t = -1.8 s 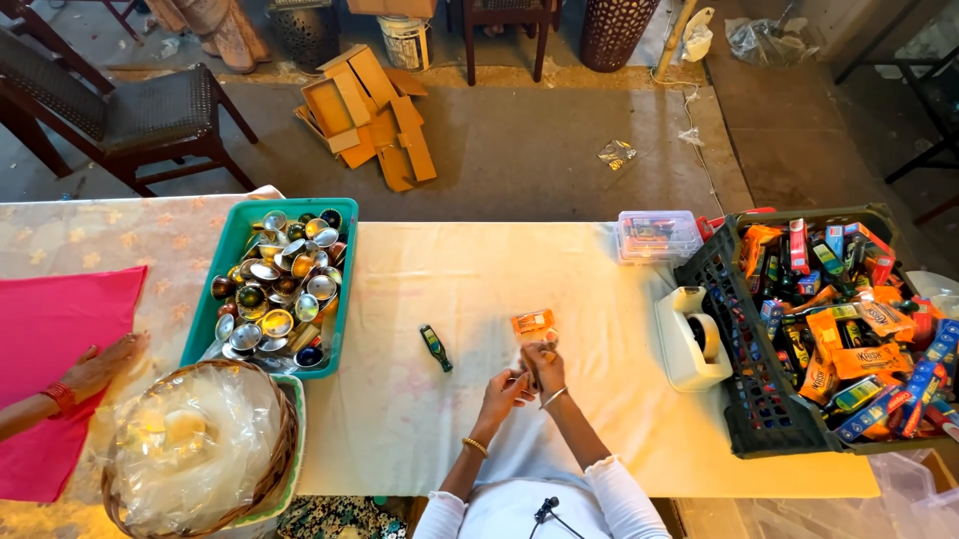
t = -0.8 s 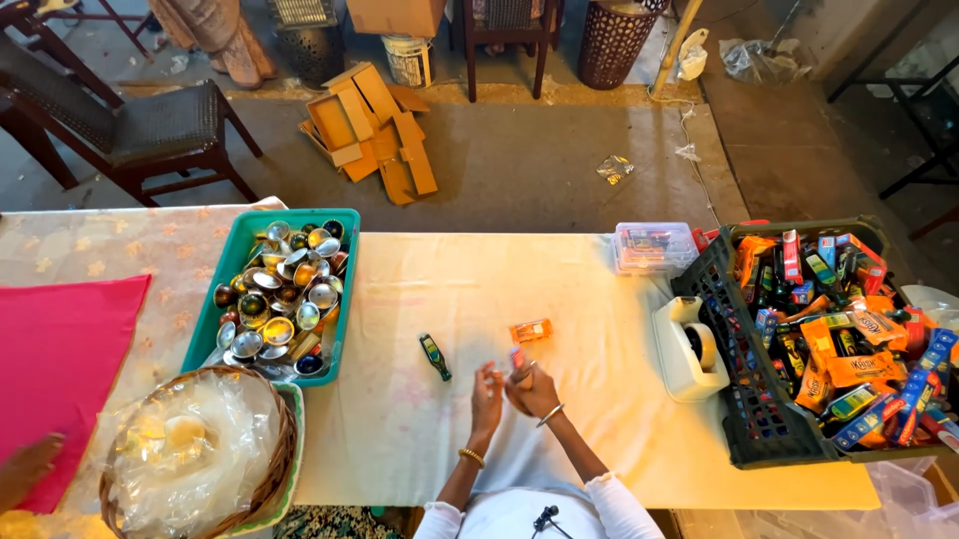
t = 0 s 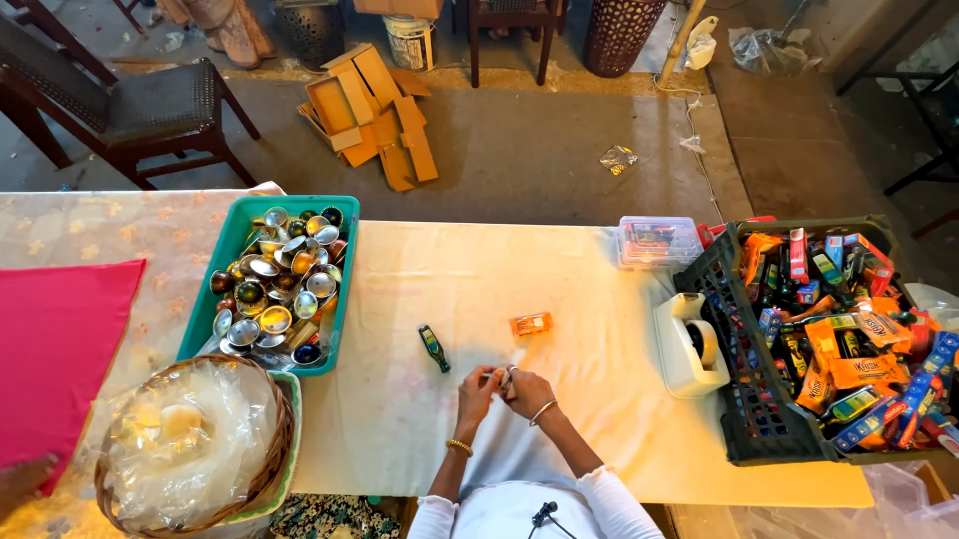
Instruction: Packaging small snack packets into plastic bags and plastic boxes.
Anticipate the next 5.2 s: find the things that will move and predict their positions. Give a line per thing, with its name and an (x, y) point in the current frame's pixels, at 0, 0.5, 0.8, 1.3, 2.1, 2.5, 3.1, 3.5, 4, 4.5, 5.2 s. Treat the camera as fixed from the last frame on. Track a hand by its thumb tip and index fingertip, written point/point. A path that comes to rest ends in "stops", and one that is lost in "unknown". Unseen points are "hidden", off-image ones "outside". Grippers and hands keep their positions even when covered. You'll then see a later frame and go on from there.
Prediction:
small red and blue box: (496, 376) (497, 375) (485, 351) (449, 341) stops
orange packet: (530, 323) (530, 323) (525, 325) (526, 346) (529, 387) (497, 364) hidden hidden hidden (496, 351) (512, 375)
brownish wiping cloth: (508, 383) (523, 375) (536, 316) (518, 349) (528, 339) (495, 350) (510, 354) (494, 354) (487, 353) (490, 360) (530, 350)
left hand: (499, 370)/(498, 371) (483, 370)/(486, 371) (468, 370)/(472, 375) (485, 374)/(487, 372) (516, 357)/(536, 360) (475, 348)/(501, 342) (496, 357)/(523, 365) (476, 349)/(500, 345) (472, 349)/(497, 341) (470, 349)/(501, 343) (506, 364)/(512, 363)
right hand: (507, 387)/(511, 377) (513, 364)/(517, 361) (523, 314)/(538, 308) (519, 357)/(520, 337) (540, 336)/(536, 323) (492, 390)/(485, 361) (508, 371)/(503, 344) (492, 392)/(483, 366) (490, 393)/(481, 364) (492, 397)/(483, 369) (538, 353)/(539, 337)

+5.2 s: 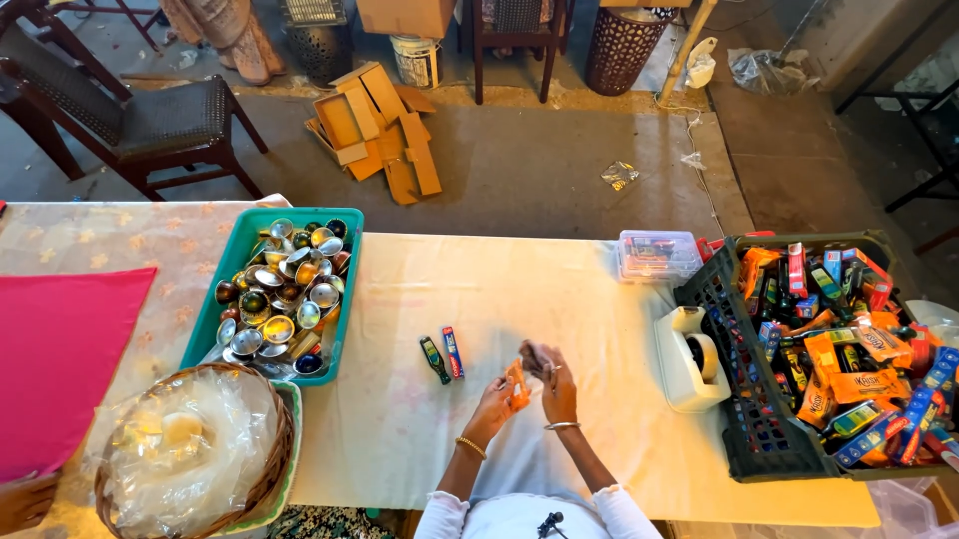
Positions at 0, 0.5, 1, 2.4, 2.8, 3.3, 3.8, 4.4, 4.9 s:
orange packet: (517, 385) hidden hidden (516, 368) (508, 392) (507, 395) (518, 405) (524, 395) (520, 396)
brownish wiping cloth: (535, 359) (510, 378) (511, 377) (502, 383) (518, 374) (516, 372) (530, 379) (539, 381) (510, 382)
left hand: (511, 374)/(517, 374) (484, 358)/(519, 356) (481, 361)/(519, 360) (485, 362)/(515, 368) (491, 362)/(520, 356) (485, 365)/(518, 361) (521, 378)/(536, 385) (524, 382)/(531, 379) (509, 383)/(514, 372)
right hand: (543, 363)/(544, 347) (512, 395)/(509, 364) (509, 386)/(508, 362) (496, 404)/(489, 381) (519, 383)/(516, 359) (517, 379)/(514, 356) (527, 383)/(524, 371) (549, 372)/(548, 356) (512, 390)/(505, 369)

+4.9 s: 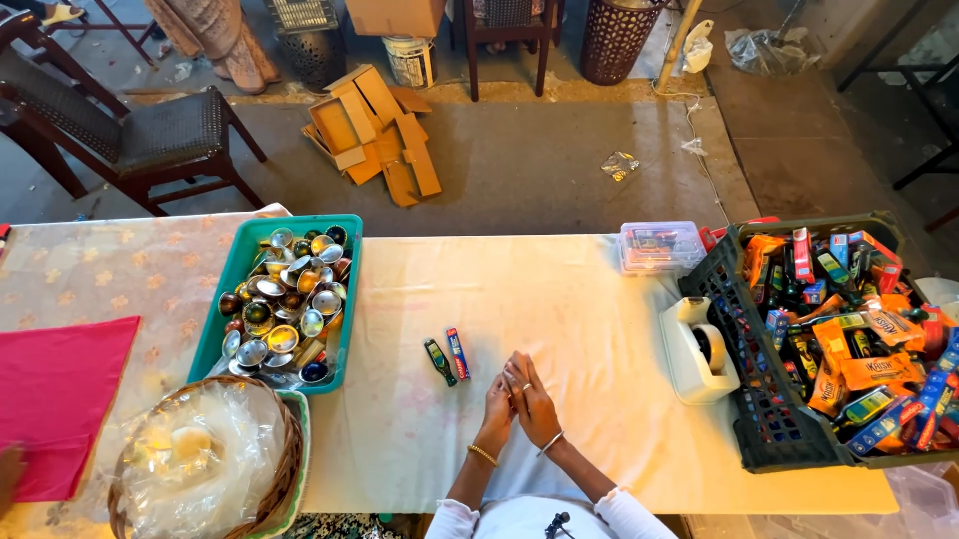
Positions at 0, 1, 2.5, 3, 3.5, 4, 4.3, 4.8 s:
orange packet: (523, 392) (515, 393) hidden (518, 362) (514, 359) (517, 389) (522, 358) (512, 387)
left hand: (512, 379)/(516, 368) (499, 364)/(525, 361) (498, 373)/(491, 362) (505, 366)/(528, 363) (495, 370)/(510, 386) (503, 373)/(524, 366) (498, 371)/(523, 359) (526, 382)/(536, 383)
right hand: (513, 386)/(506, 366) (522, 377)/(528, 352) (523, 385)/(518, 372) (510, 396)/(510, 364) (506, 393)/(501, 365) (517, 387)/(518, 387) (509, 393)/(507, 361) (525, 372)/(535, 359)

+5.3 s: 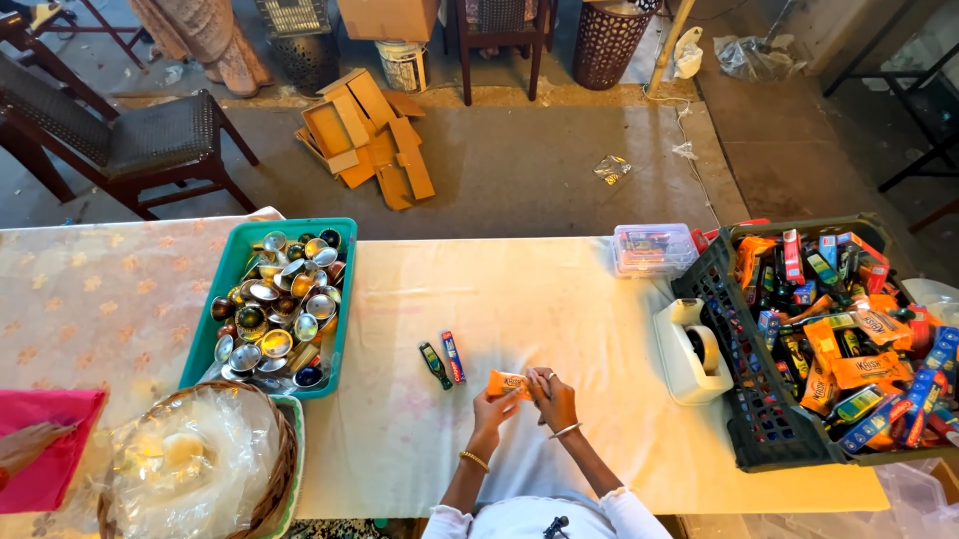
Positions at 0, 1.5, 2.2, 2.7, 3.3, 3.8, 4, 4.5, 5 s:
orange packet: (506, 385) (521, 397) (525, 388) (505, 369) (516, 372) (524, 375) (528, 376) (521, 357) (518, 333)
brownish wiping cloth: (538, 388) (534, 383) (550, 378) (500, 386) (497, 384) (509, 372) (511, 380) (502, 373) (509, 346)
left hand: (518, 388)/(514, 384) (535, 410)/(526, 388) (521, 384)/(528, 372) (485, 374)/(508, 366) (478, 368)/(505, 369) (484, 370)/(517, 364) (499, 374)/(517, 366) (487, 358)/(513, 355) (503, 332)/(514, 328)
right hand: (532, 373)/(533, 372) (531, 374)/(538, 377) (557, 360)/(549, 357) (494, 403)/(491, 373) (501, 401)/(493, 376) (511, 379)/(508, 360) (502, 399)/(499, 371) (503, 383)/(504, 365) (508, 356)/(507, 341)

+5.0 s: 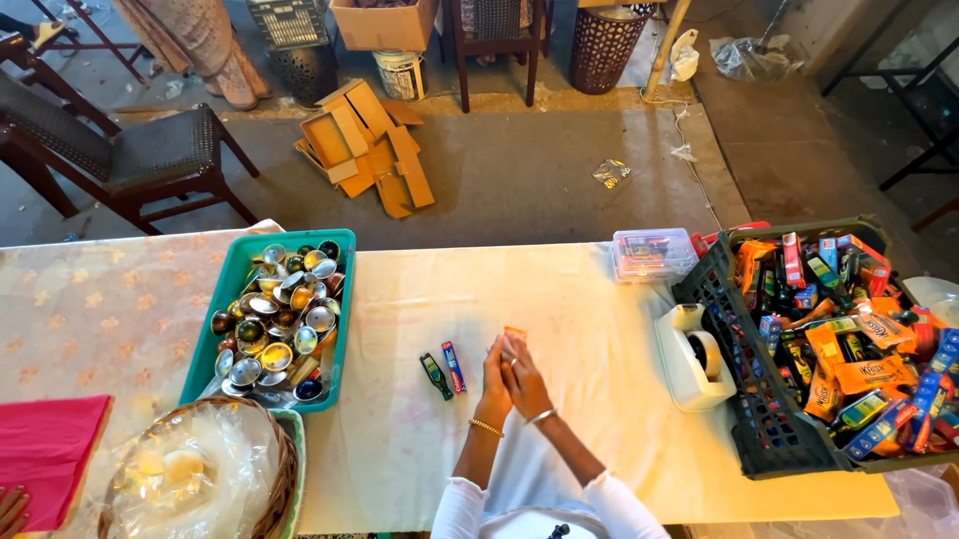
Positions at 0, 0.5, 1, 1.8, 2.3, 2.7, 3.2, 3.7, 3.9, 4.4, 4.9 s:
orange packet: (514, 338) (515, 368) (515, 398) (518, 374) (521, 379) (514, 384) (516, 391) (519, 398) (520, 397) hidden hidden
brownish wiping cloth: (505, 352) (504, 364) (522, 368) (530, 367) (537, 364) (517, 366) (507, 365) (537, 381) (542, 371) (517, 359) (481, 380)
left hand: (499, 338)/(510, 334) (504, 359)/(515, 353) (521, 374)/(528, 381) (515, 371)/(511, 363) (513, 377)/(513, 368) (507, 373)/(513, 364) (494, 362)/(518, 358) (523, 380)/(526, 382) (525, 385)/(525, 377) (515, 373)/(519, 375) (489, 371)/(504, 364)
right hand: (504, 362)/(503, 347) (511, 371)/(508, 345) (525, 361)/(525, 363) (533, 360)/(528, 360) (538, 364)/(535, 369) (523, 371)/(521, 360) (503, 387)/(506, 365) (536, 369)/(539, 376) (547, 367)/(542, 367) (513, 377)/(521, 349) (491, 405)/(487, 379)

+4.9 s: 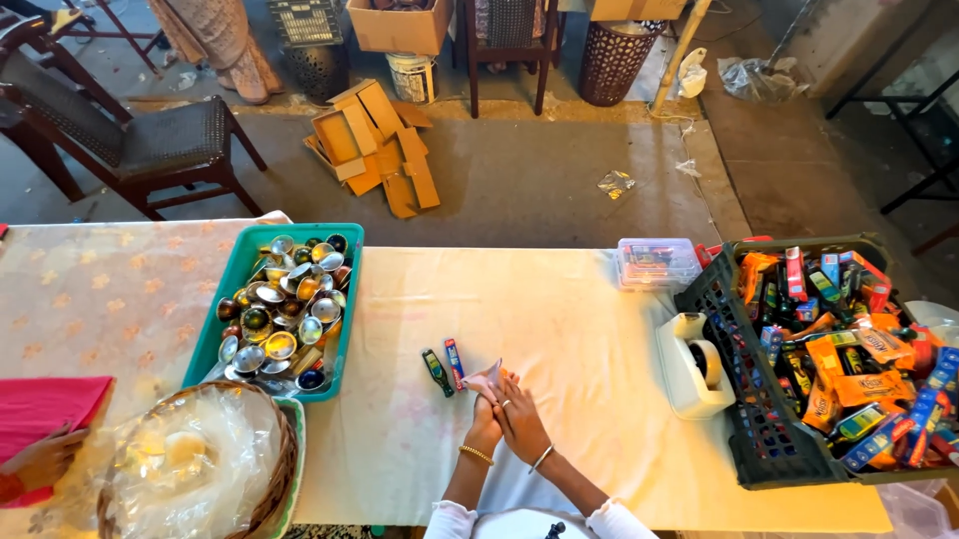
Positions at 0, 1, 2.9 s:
orange packet: hidden (526, 392) (507, 352)
brownish wiping cloth: (484, 382) (532, 371) (641, 383)
left hand: (491, 374)/(507, 368) (530, 378)/(538, 384) (277, 404)/(239, 404)
right hand: (494, 408)/(490, 381) (530, 377)/(531, 362) (608, 439)/(623, 424)

